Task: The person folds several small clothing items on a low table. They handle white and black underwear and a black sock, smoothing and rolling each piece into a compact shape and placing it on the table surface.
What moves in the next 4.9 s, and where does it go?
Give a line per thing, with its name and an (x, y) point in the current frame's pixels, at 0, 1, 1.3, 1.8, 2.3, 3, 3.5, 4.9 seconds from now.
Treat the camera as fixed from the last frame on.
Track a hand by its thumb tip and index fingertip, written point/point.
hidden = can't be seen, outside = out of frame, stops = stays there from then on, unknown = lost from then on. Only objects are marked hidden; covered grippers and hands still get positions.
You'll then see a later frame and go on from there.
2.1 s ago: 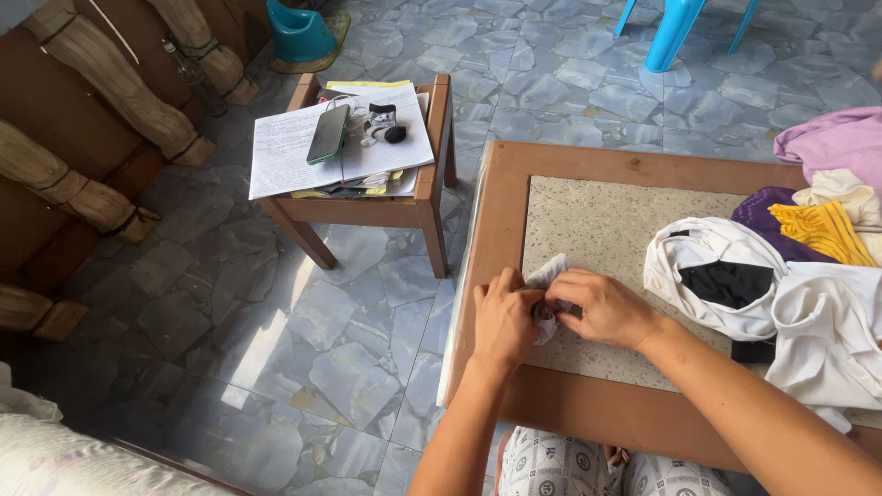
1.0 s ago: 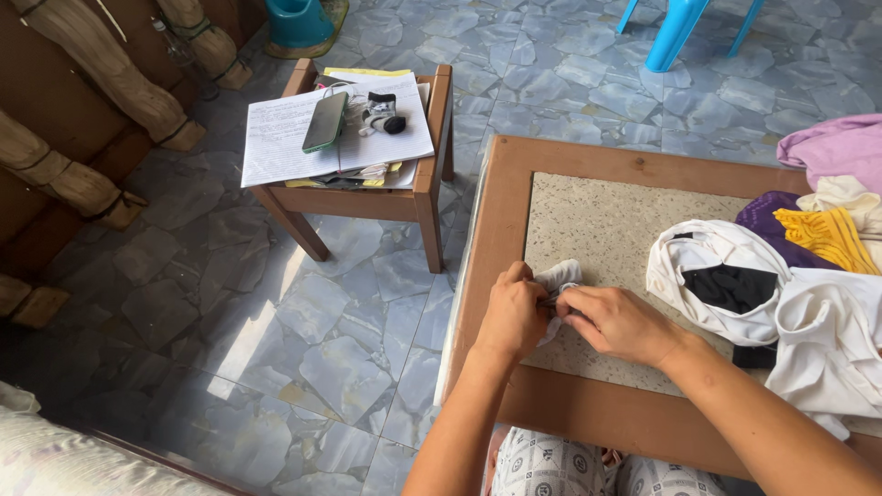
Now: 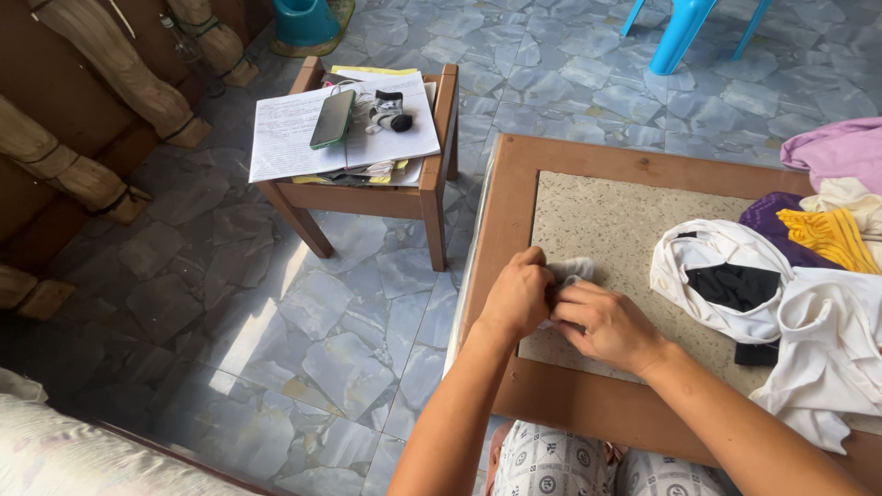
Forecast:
light grey underwear: (564, 280) (561, 289) (560, 294) (574, 331) (571, 335) (599, 342) (589, 346) (577, 344)
left hand: (547, 293)/(553, 288) (544, 317)/(550, 297) (546, 317)/(540, 309) (553, 335)/(525, 348) (551, 332)/(520, 340) (561, 359)/(555, 365) (555, 350)/(548, 354) (547, 363)/(550, 351)
right hand: (558, 327)/(559, 318) (558, 303)/(557, 297) (560, 308)/(560, 305) (600, 309)/(586, 292) (606, 354)/(602, 353) (629, 354)/(624, 344) (613, 372)/(611, 360) (594, 354)/(599, 337)

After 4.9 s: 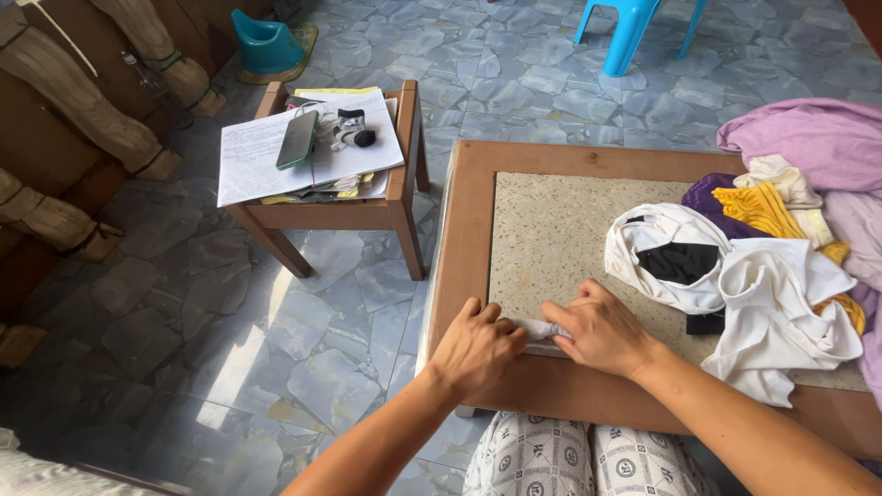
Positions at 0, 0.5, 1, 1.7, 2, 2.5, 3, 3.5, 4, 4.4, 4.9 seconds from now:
light grey underwear: (537, 331) (541, 323) (543, 315) (565, 312) (557, 318) (550, 316) (565, 324) (575, 324) (556, 253) (519, 204) (522, 210)
white underwear: (664, 242) (664, 242) (664, 242) (664, 242) (664, 242) (664, 242) (664, 242) (664, 242) (663, 235) (652, 224) (646, 240)
left hand: (511, 351)/(513, 340) (521, 338)/(510, 327) (519, 305)/(510, 319) (549, 314)/(540, 306) (553, 293)/(543, 301) (541, 281)/(539, 298) (554, 292)/(552, 302) (581, 343)/(583, 311) (535, 263)/(533, 243) (502, 226)/(475, 190) (549, 269)/(537, 259)
right hand: (554, 339)/(556, 322) (567, 349)/(562, 331) (555, 302)/(566, 308) (560, 329)/(559, 305) (575, 315)/(564, 297) (580, 312)/(560, 293) (598, 299)/(576, 282) (604, 296)/(576, 263) (613, 263)/(622, 248) (658, 231)/(660, 228) (782, 163)/(788, 136)

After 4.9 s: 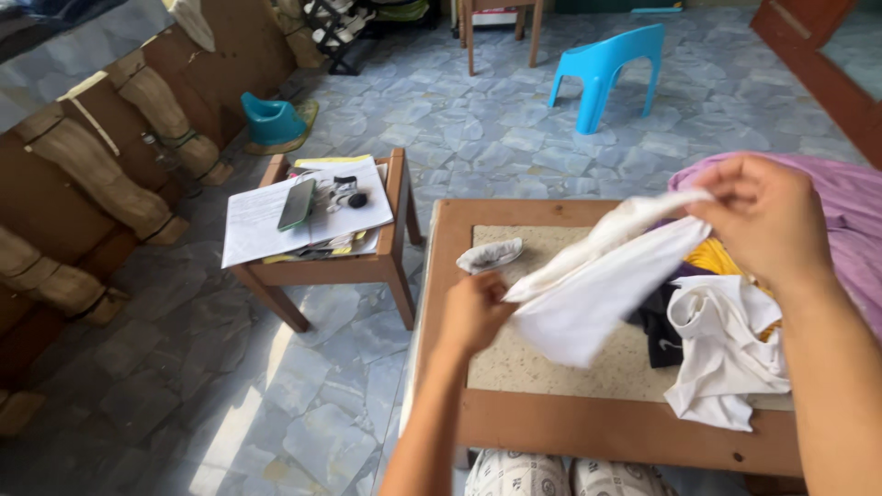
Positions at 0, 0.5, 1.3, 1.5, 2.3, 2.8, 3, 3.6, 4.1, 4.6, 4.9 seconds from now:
white underwear: (599, 276) (543, 305) (577, 313) (556, 307) (590, 309) (558, 332) (549, 364) (532, 339) (535, 332) (519, 320) (502, 322)
left hand: (514, 306)/(503, 298) (465, 331)/(452, 308) (464, 304)/(460, 312) (469, 312)/(473, 312) (506, 378)/(518, 367) (436, 361)/(437, 350) (412, 363)/(414, 354) (436, 313)/(434, 304) (505, 349)/(510, 318) (574, 346)/(540, 299) (563, 347)/(530, 305)
right hand: (686, 206)/(688, 184) (632, 248)/(609, 245) (666, 263)/(650, 265) (642, 281)/(639, 269) (680, 242)/(674, 227) (683, 295)/(674, 290) (699, 339)/(704, 330) (607, 279)/(609, 294) (588, 290)/(597, 269) (584, 290)/(590, 263) (533, 287)/(533, 255)

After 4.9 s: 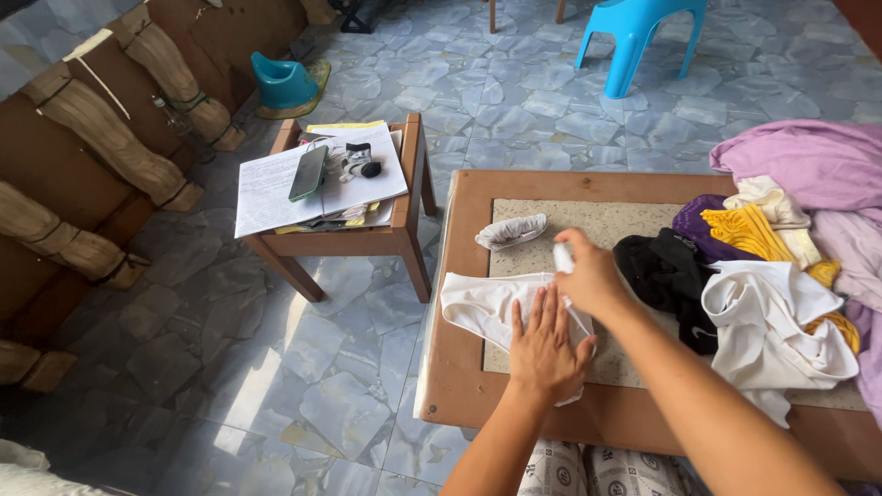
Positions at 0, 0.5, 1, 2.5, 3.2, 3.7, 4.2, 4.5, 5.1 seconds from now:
white underwear: (524, 311) (532, 324) (522, 323) (554, 323) (553, 332) (555, 332) (554, 327) (557, 330) (553, 322)
left hand: (590, 339)/(555, 293) (446, 287)/(428, 289) (457, 302)/(445, 294) (557, 425)/(558, 388) (549, 414)/(550, 399) (551, 402)/(555, 386) (550, 387)/(549, 369) (555, 402)/(556, 390) (550, 370)/(549, 366)
right hand: (558, 273)/(559, 239) (540, 278)/(535, 263) (513, 347)/(523, 288) (582, 423)/(566, 382) (580, 401)/(586, 402) (575, 400)/(566, 389) (576, 399)/(567, 384) (582, 387)/(573, 372) (581, 385)/(571, 369)

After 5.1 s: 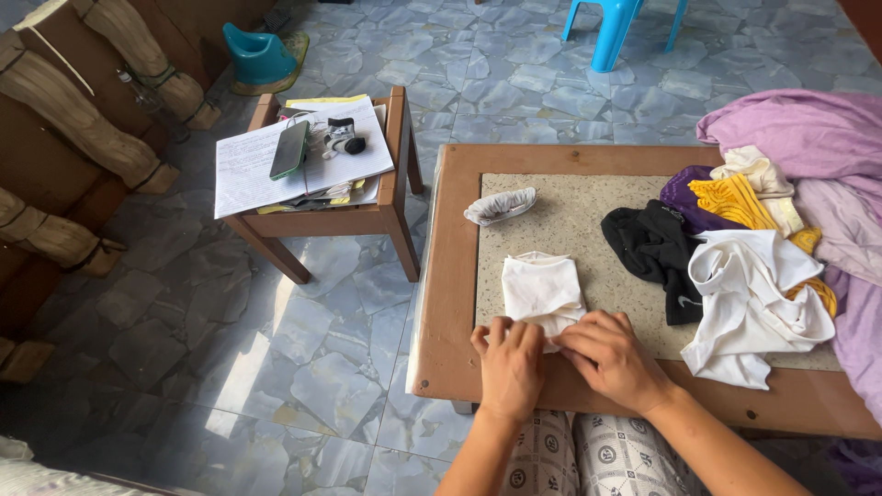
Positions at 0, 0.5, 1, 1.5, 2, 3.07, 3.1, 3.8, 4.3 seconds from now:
left hand: (539, 340)/(538, 336) (537, 337)/(537, 321) (541, 339)/(542, 324) (532, 315)/(539, 300) (533, 312)/(536, 304) (534, 314)/(537, 301) (532, 313)/(536, 302) (514, 294)/(506, 279) (519, 298)/(513, 276)
right hand: (569, 354)/(559, 339) (573, 341)/(562, 329) (562, 326)/(560, 317) (566, 320)/(554, 311) (570, 320)/(556, 302) (552, 278)/(550, 269) (553, 282)/(548, 273) (542, 307)/(536, 298) (538, 306)/(530, 288)

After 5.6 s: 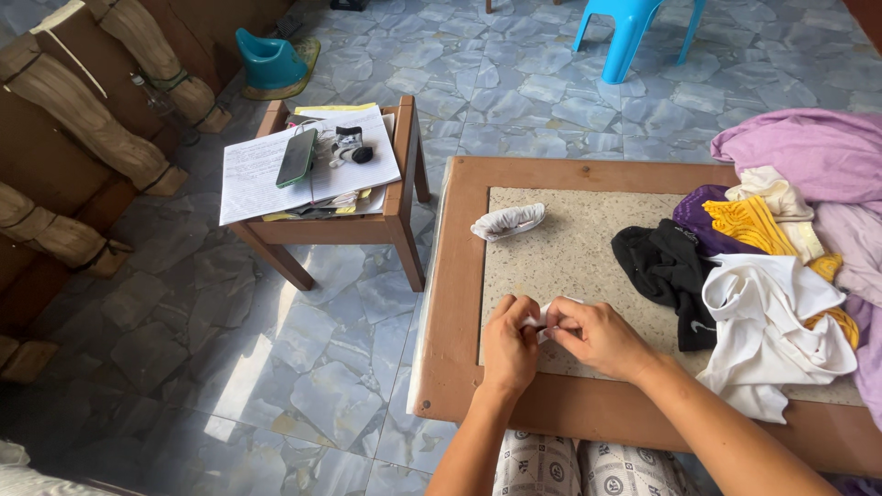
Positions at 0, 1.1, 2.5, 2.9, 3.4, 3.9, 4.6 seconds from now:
white underwear: (542, 320) (578, 374) (602, 454) (561, 362) (569, 371) (552, 357) (575, 351)
left hand: (523, 330)/(535, 321) (540, 360)/(536, 387) (573, 427)/(542, 426) (561, 374)/(551, 365) (549, 385)/(563, 371) (535, 373)/(544, 366) (542, 371)/(557, 354)
right hand: (554, 334)/(556, 325) (597, 348)/(585, 340) (655, 491)/(598, 458) (580, 382)/(585, 380) (581, 391)/(573, 385) (559, 394)/(553, 365) (597, 383)/(583, 370)

